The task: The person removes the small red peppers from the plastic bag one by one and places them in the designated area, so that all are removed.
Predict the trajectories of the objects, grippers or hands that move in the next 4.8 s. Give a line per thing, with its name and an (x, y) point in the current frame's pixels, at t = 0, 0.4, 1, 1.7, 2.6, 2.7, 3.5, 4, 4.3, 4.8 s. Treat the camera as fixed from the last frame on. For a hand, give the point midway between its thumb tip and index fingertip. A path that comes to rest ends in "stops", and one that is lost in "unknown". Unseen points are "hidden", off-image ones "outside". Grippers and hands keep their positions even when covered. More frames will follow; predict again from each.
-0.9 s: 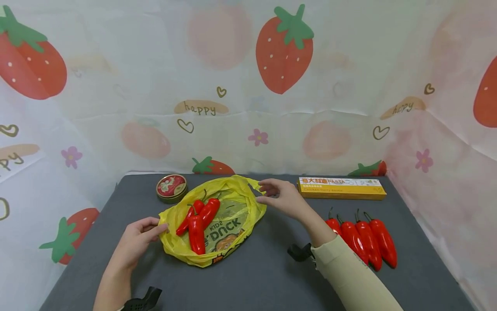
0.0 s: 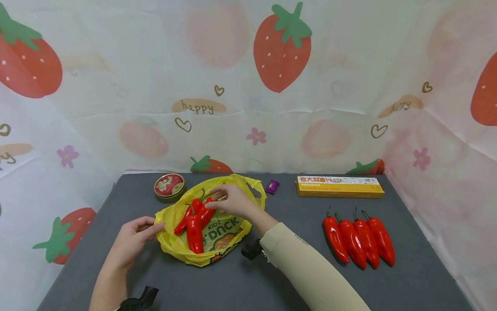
small red pepper: (195, 234) (195, 234) (196, 234) (221, 219) (283, 219) (289, 220) (316, 236) (322, 239) (320, 232) (320, 232)
right hand: (208, 196) (196, 205) (193, 212) (218, 191) (278, 195) (283, 196) (305, 211) (307, 213) (302, 208) (275, 197)

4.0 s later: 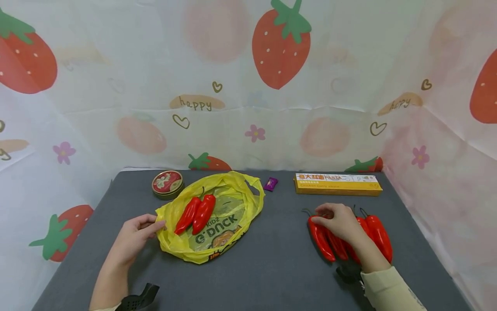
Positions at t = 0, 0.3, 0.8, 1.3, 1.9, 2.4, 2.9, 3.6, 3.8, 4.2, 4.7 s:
small red pepper: (203, 214) (203, 214) (203, 214) (203, 214) (203, 214) (204, 214) (204, 215) (206, 206) (210, 204) (226, 204) (249, 205)
right hand: (306, 211) (300, 206) (274, 195) (246, 187) (220, 180) (207, 191) (206, 201) (206, 186) (209, 183) (220, 182) (242, 183)

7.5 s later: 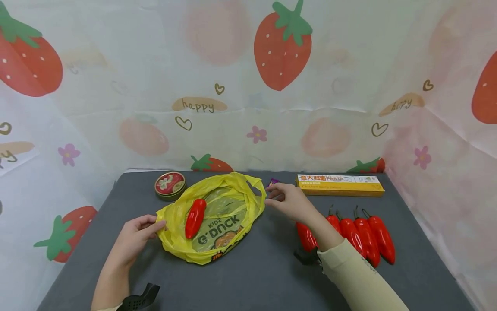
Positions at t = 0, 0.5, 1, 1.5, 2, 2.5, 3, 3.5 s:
small red pepper: (195, 218) (195, 218) (195, 218) (195, 218) (200, 216) (203, 209) (218, 205) (245, 211)
right hand: (260, 194) (229, 184) (210, 191) (200, 205) (203, 199) (201, 191) (214, 186) (239, 192)

